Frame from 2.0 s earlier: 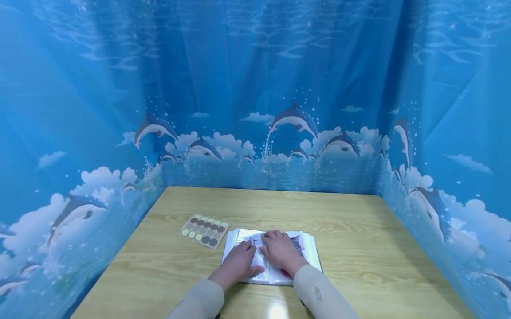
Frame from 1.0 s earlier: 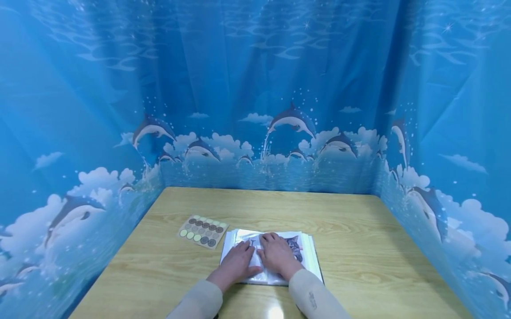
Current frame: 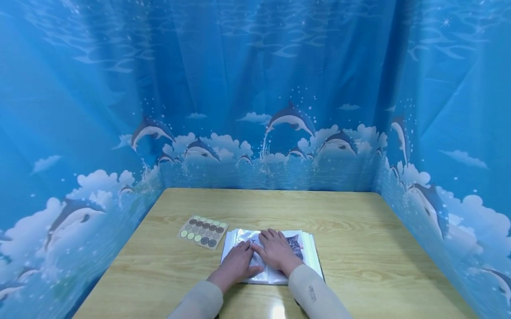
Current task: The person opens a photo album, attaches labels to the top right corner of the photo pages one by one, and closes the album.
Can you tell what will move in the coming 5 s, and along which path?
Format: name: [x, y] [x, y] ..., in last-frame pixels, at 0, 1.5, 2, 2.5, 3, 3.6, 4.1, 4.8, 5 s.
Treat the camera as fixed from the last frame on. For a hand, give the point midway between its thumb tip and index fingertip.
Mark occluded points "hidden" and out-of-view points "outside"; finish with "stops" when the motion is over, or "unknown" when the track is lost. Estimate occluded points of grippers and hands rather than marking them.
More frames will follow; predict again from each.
left hand: [258, 258] [258, 259] [258, 258] [258, 257] [251, 253] [243, 249] [235, 248] [213, 233] [202, 229]
right hand: [255, 240] [259, 243] [259, 242] [260, 242] [261, 243] [268, 246] [281, 247] [293, 248] [294, 249]

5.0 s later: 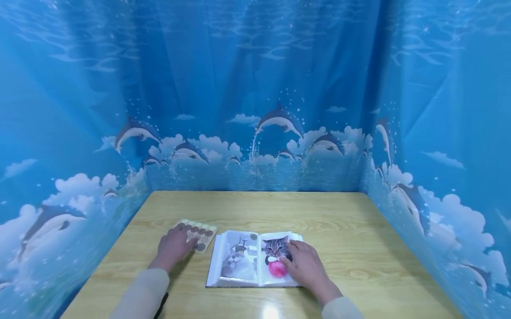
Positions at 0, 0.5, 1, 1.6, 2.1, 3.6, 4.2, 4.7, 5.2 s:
sheet of round stickers: [194, 235] [194, 235] [195, 235] [196, 231] [196, 215] [260, 227] stops
round gray sticker: [193, 245] [193, 245] [193, 245] [199, 245] [203, 227] [267, 240] [273, 235] [270, 233] [268, 234]
left hand: [191, 232] [174, 232] [174, 236] [174, 231] [175, 217] [242, 225] [252, 228] [265, 233] [263, 234]
right hand: [284, 250] [288, 253] [289, 253] [288, 253] [287, 253] [283, 239] [290, 234] [288, 234] [286, 233]

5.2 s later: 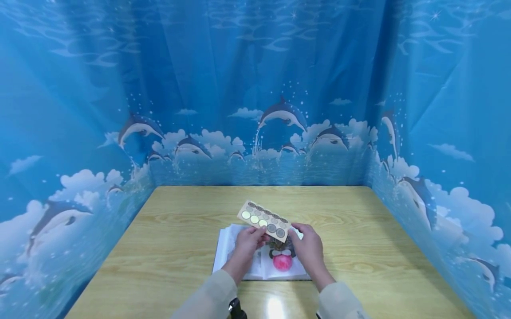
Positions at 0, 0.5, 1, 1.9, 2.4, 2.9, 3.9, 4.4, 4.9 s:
sheet of round stickers: [265, 221] [264, 219] [261, 219] [260, 221] [262, 220] [264, 219] [218, 222] [195, 228] [191, 232]
round gray sticker: [271, 229] [273, 230] [273, 231] [275, 236] [275, 235] [277, 233] [287, 236] stops
left hand: [266, 229] [268, 230] [269, 233] [272, 236] [269, 235] [266, 234] [222, 228] [199, 230] [191, 237]
right hand: [289, 228] [274, 232] [271, 235] [272, 236] [273, 237] [277, 234] [289, 236] [292, 237] [293, 237]

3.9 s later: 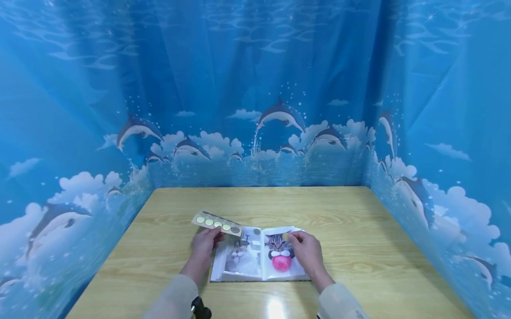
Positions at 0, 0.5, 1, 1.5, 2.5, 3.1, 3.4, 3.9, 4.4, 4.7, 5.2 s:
sheet of round stickers: [217, 223] [194, 229] [191, 233] stops
round gray sticker: [286, 237] [289, 237] [290, 237] [291, 237] [292, 238] [296, 236] [298, 233] [294, 229] [291, 229] stops
left hand: [221, 229] [198, 232] [190, 238] [188, 234] [240, 228] [273, 251] [279, 260] stops
right hand: [288, 237] [291, 237] [292, 238] [294, 237] [296, 239] [298, 236] [299, 232] [294, 229] [292, 228] [291, 228] [286, 232]

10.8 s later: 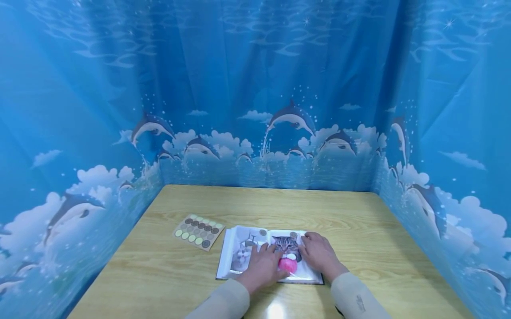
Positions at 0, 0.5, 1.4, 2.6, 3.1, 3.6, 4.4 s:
photo album page with cat photos: [288, 255] [288, 255] [288, 253] [267, 248] [258, 245] [251, 249] [249, 253]
left hand: [286, 262] [287, 263] [292, 267] [267, 253] [247, 247] [236, 256] [229, 265]
right hand: [300, 242] [307, 245] [310, 252] stops

